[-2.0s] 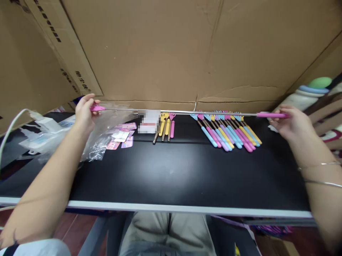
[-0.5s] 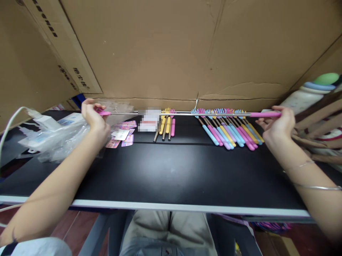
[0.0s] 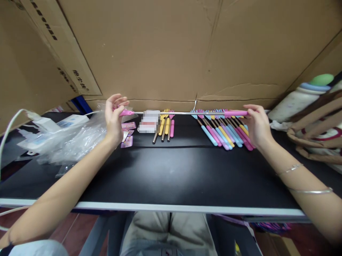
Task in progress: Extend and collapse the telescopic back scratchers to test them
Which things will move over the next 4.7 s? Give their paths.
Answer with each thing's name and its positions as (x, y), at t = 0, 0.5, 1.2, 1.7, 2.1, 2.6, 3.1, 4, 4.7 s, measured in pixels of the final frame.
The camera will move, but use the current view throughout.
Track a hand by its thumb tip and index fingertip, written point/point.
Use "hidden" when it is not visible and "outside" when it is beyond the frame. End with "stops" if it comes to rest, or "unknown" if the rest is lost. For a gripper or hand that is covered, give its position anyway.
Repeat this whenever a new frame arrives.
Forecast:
pink telescopic back scratcher: (184, 113) (186, 125) (189, 127) (189, 129) (190, 131) (190, 132) (189, 132) stops
left hand: (124, 105)/(119, 96) (160, 131)/(157, 105) (164, 130)/(169, 119) (163, 133)/(166, 128) (164, 135)/(168, 130) (164, 137)/(167, 134) (164, 135)/(166, 132) stops
right hand: (246, 111)/(247, 108) (216, 127)/(211, 126) (213, 129)/(209, 129) (212, 130)/(209, 127) (211, 131)/(208, 129) (213, 131)/(209, 129) (213, 131)/(209, 129) (211, 132)/(208, 131) (212, 133)/(212, 133)

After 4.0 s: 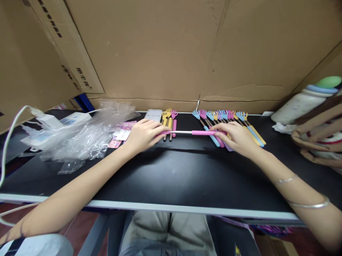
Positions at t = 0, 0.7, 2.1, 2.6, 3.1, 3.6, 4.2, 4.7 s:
pink telescopic back scratcher: (191, 132) (190, 133) (191, 134) (191, 134) (191, 135) (191, 134) (193, 141) (189, 147)
left hand: (166, 134)/(168, 130) (166, 134)/(166, 131) (166, 134)/(167, 131) (167, 136)/(168, 132) (167, 135)/(169, 133) (168, 136)/(167, 134) (174, 140)/(171, 139) (182, 146)/(175, 146)
right hand: (214, 132)/(211, 132) (215, 134)/(215, 134) (214, 136)/(216, 137) (215, 133)/(217, 138) (215, 134)/(214, 135) (215, 134)/(214, 136) (203, 142)/(201, 139) (195, 149)/(197, 148)

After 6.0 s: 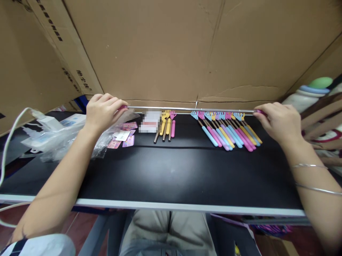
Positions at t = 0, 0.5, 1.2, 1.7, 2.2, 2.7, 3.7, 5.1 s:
pink telescopic back scratcher: (191, 110) (192, 111) (189, 144) (190, 141) (194, 107) (196, 104) (191, 110) (191, 143)
left hand: (127, 107)/(126, 107) (132, 111)/(132, 111) (181, 143)/(175, 144) (178, 141)/(174, 140) (122, 105)/(117, 106) (111, 102)/(110, 104) (118, 108)/(117, 108) (180, 143)/(173, 142)
right hand: (253, 113)/(254, 112) (251, 113)/(251, 113) (196, 145)/(200, 144) (199, 142)/(201, 140) (262, 109)/(264, 107) (275, 109)/(277, 105) (262, 116)/(262, 112) (199, 145)/(203, 142)

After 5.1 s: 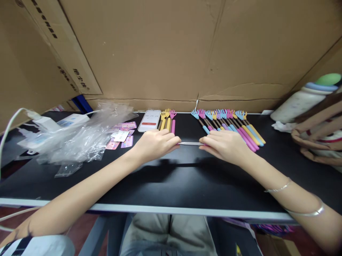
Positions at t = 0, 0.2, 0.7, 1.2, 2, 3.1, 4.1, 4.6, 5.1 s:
pink telescopic back scratcher: (191, 144) (191, 137) (194, 104) (196, 103) (195, 104) (190, 145) (197, 105) (197, 105) (194, 108)
left hand: (180, 144)/(173, 143) (174, 138)/(166, 137) (116, 102)/(111, 104) (110, 101)/(107, 102) (116, 104)/(116, 104) (179, 143)/(175, 143) (116, 103)/(116, 105) (115, 104)/(112, 103) (115, 105)/(113, 104)
right hand: (200, 146)/(204, 143) (207, 140)/(210, 138) (270, 109)/(272, 105) (283, 105)/(283, 103) (271, 107)/(274, 103) (197, 146)/(200, 145) (274, 108)/(274, 106) (280, 108)/(280, 106) (274, 112)/(272, 111)

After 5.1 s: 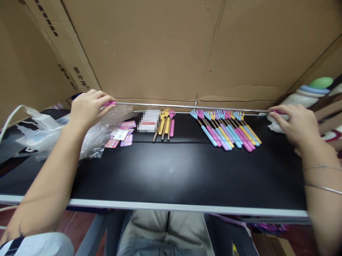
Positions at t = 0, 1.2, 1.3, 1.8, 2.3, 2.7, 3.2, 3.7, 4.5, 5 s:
pink telescopic back scratcher: (192, 107) (188, 144) (188, 145) (190, 134) (197, 106) (196, 104) (190, 107) (187, 124) (189, 142) (190, 146)
left hand: (116, 103)/(113, 103) (178, 144)/(172, 144) (178, 145)/(171, 144) (170, 134)/(162, 133) (122, 104)/(117, 106) (110, 101)/(106, 103) (115, 103)/(112, 102) (152, 121)/(147, 123) (177, 140)/(175, 138) (178, 147)/(172, 145)
right hand: (269, 113)/(268, 112) (197, 145)/(199, 145) (196, 146)/(199, 146) (205, 137)/(208, 137) (268, 108)/(270, 106) (282, 108)/(283, 106) (262, 116)/(264, 112) (218, 128)/(221, 128) (195, 145)/(198, 142) (198, 147)/(201, 145)

